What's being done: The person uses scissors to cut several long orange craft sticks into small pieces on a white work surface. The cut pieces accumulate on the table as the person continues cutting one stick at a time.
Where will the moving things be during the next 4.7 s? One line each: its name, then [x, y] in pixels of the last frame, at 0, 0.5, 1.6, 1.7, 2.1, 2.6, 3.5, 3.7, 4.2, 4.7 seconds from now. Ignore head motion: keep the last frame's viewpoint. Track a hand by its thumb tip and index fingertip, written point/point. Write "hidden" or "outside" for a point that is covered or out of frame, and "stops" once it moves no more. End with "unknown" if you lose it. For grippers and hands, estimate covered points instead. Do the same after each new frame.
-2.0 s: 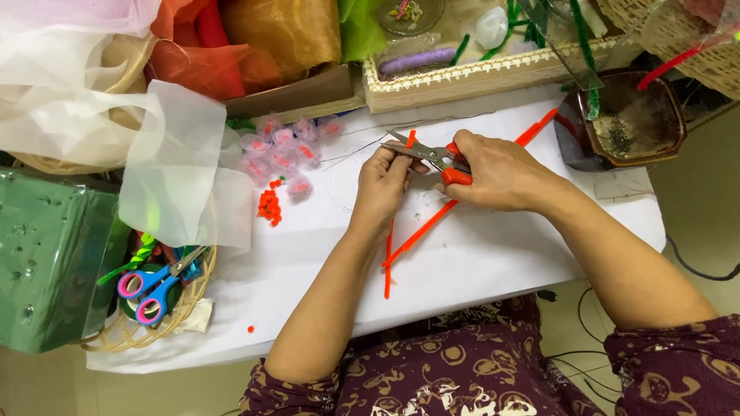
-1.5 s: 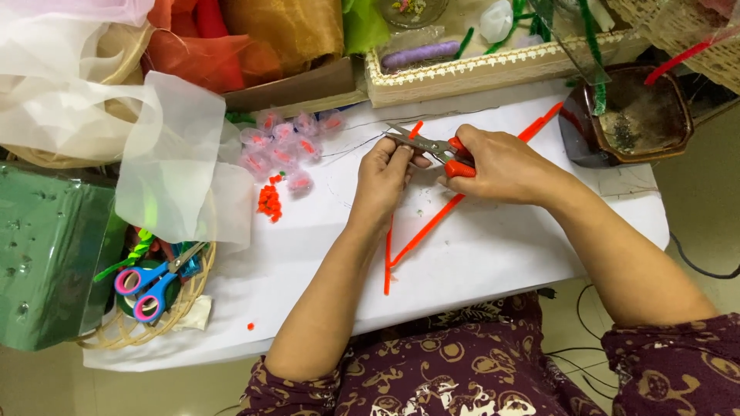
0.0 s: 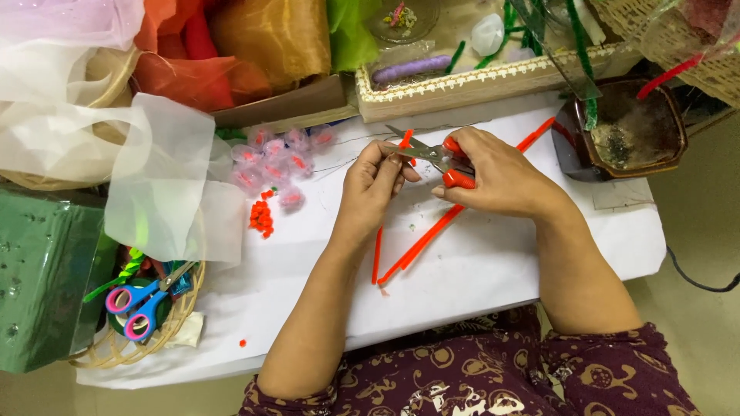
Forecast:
orange-handled snips: [442, 156] [437, 163] [435, 165] [436, 165] [434, 165] [431, 167] [443, 147] [448, 147] [432, 162] [430, 163]
left hand: [397, 159]/[407, 156] [401, 162]/[412, 160] [401, 164]/[411, 161] [401, 164]/[412, 161] [404, 161]/[412, 160] [399, 163]/[406, 159] [377, 156]/[388, 139] [375, 150]/[381, 143] [392, 162]/[399, 154] [395, 160]/[402, 155]
right hand: [443, 196]/[446, 155] [441, 199]/[442, 164] [439, 200]/[441, 166] [438, 202]/[440, 166] [439, 201]/[442, 170] [438, 200]/[442, 173] [444, 187]/[452, 152] [446, 189]/[460, 153] [432, 197]/[439, 159] [434, 196]/[440, 168]

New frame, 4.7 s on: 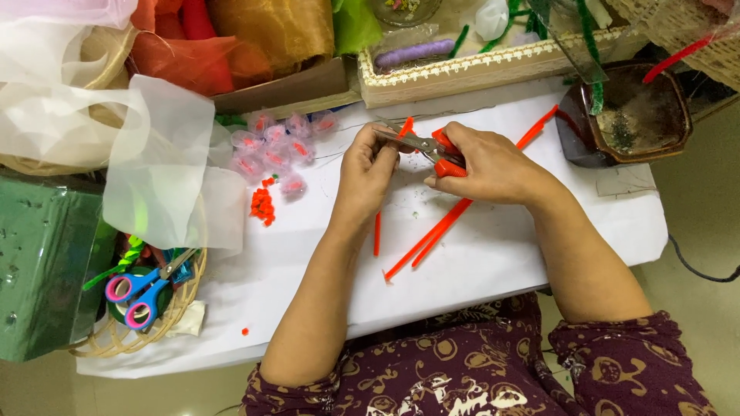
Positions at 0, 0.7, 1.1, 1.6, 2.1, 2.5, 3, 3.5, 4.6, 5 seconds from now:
orange-handled snips: [432, 149] [435, 155] [436, 155] [448, 144] [451, 127] [444, 126] [453, 144] [434, 145] [428, 146] [427, 150]
orange pipe cleaner: [382, 190] [385, 192] [387, 191] [380, 193] [372, 194] [372, 181] [372, 167] [382, 172] [383, 179] [382, 182]
left hand: [397, 145]/[404, 139] [403, 149]/[408, 143] [400, 150]/[407, 144] [387, 139]/[396, 134] [377, 146]/[391, 145] [373, 137]/[388, 125] [372, 132]/[383, 115] [393, 140]/[399, 132] [396, 141]/[400, 139] [398, 145]/[402, 141]
right hand: [436, 182]/[442, 154] [443, 187]/[448, 164] [445, 183]/[453, 164] [449, 183]/[462, 162] [442, 169]/[458, 140] [437, 170]/[447, 130] [452, 183]/[457, 141] [435, 182]/[442, 143] [432, 183]/[439, 149] [431, 185]/[438, 150]

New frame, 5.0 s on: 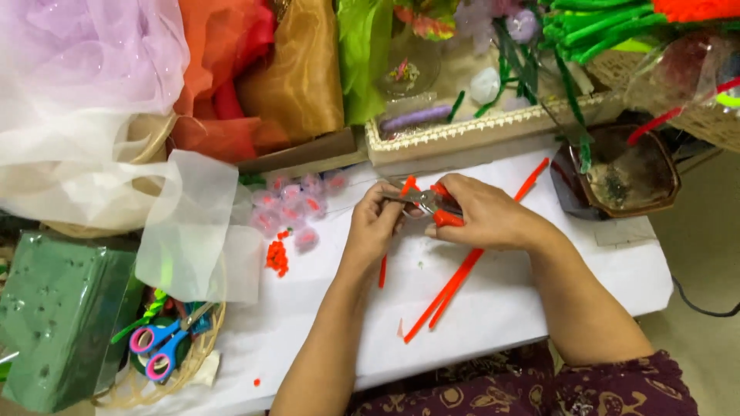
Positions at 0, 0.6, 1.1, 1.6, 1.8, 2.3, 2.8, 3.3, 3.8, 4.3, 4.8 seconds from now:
left hand: [403, 199]/[406, 195] [404, 201]/[407, 199] [406, 203]/[411, 203] [405, 203]/[409, 201] [405, 203]/[409, 199] [403, 203]/[406, 200] [396, 199]/[401, 197] [390, 190]/[397, 191] [403, 199]/[408, 198] [405, 202]/[412, 200] [410, 201]/[415, 199]

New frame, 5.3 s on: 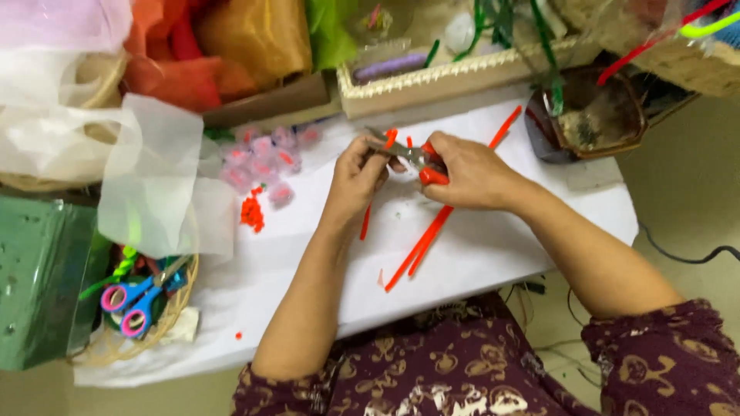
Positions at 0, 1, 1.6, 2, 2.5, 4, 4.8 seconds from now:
orange-handled snips: [419, 157] [420, 153] [431, 126] [402, 133] [414, 146] stops
orange pipe cleaner: [373, 185] [360, 183] [356, 168] [349, 166] [350, 165] [370, 166] [369, 169]
left hand: [387, 151]/[391, 147] [365, 143]/[374, 134] [356, 139]/[362, 123] [347, 135]/[353, 123] [348, 141]/[354, 123] [379, 143]/[386, 135] [380, 148]/[387, 142]
right hand: [426, 192]/[432, 162] [422, 192]/[431, 169] [424, 167]/[437, 134] [400, 170]/[413, 139] [418, 182]/[418, 146] stops

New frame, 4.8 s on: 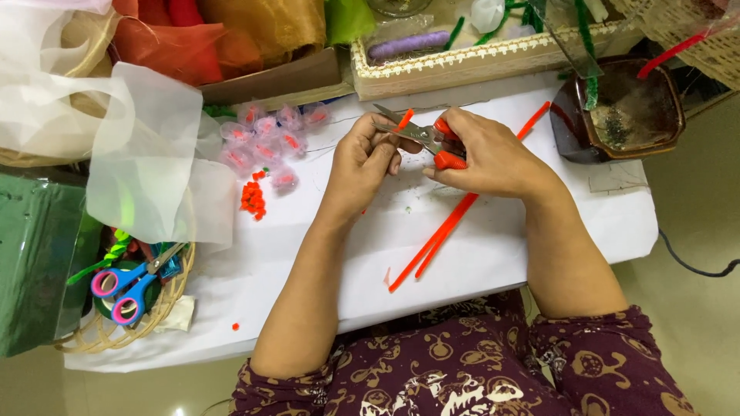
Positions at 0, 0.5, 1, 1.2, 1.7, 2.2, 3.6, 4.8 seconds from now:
orange-handled snips: [432, 139] [433, 140] [425, 142] [427, 144] [426, 144] [428, 145] [415, 150] [433, 134]
orange pipe cleaner: [382, 159] [381, 160] [378, 162] [378, 164] [380, 161] [380, 163] [381, 170] [376, 131]
left hand: [394, 137]/[403, 131] [394, 138]/[403, 133] [390, 136]/[396, 129] [390, 137]/[397, 129] [389, 145]/[396, 134] [392, 136]/[401, 129] [399, 130]/[406, 130] [377, 120]/[387, 119]
right hand: [434, 174]/[438, 137] [435, 175]/[440, 145] [427, 176]/[436, 153] [427, 177]/[438, 156] [424, 178]/[438, 153] [429, 175]/[442, 157] [406, 194]/[424, 131] [426, 169]/[442, 135]

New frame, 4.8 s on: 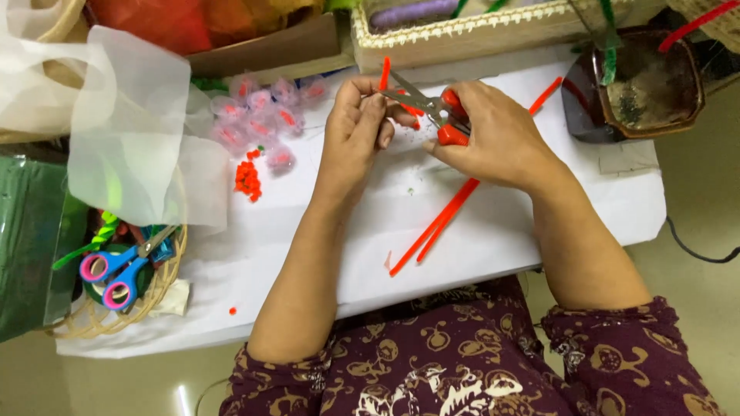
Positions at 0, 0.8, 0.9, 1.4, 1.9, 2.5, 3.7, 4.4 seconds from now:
orange-handled snips: [438, 111] [413, 103] [416, 105] [426, 116] [427, 116] [426, 119] [428, 119] [428, 113]
orange pipe cleaner: [378, 106] [374, 111] [377, 110] [384, 116] [382, 117] [384, 116] [387, 120] [373, 119]
left hand: [379, 94]/[390, 94] [382, 104]/[378, 100] [385, 104]/[383, 99] [388, 115]/[394, 116] [394, 110]/[399, 113] [394, 110]/[404, 111] [395, 111]/[405, 113] [383, 107]/[395, 105]
right hand: [430, 149]/[448, 112] [412, 138]/[432, 108] [409, 145]/[431, 107] [418, 153]/[430, 116] [420, 154]/[438, 119] [418, 155]/[426, 112] [428, 153]/[438, 127] [424, 144]/[437, 123]

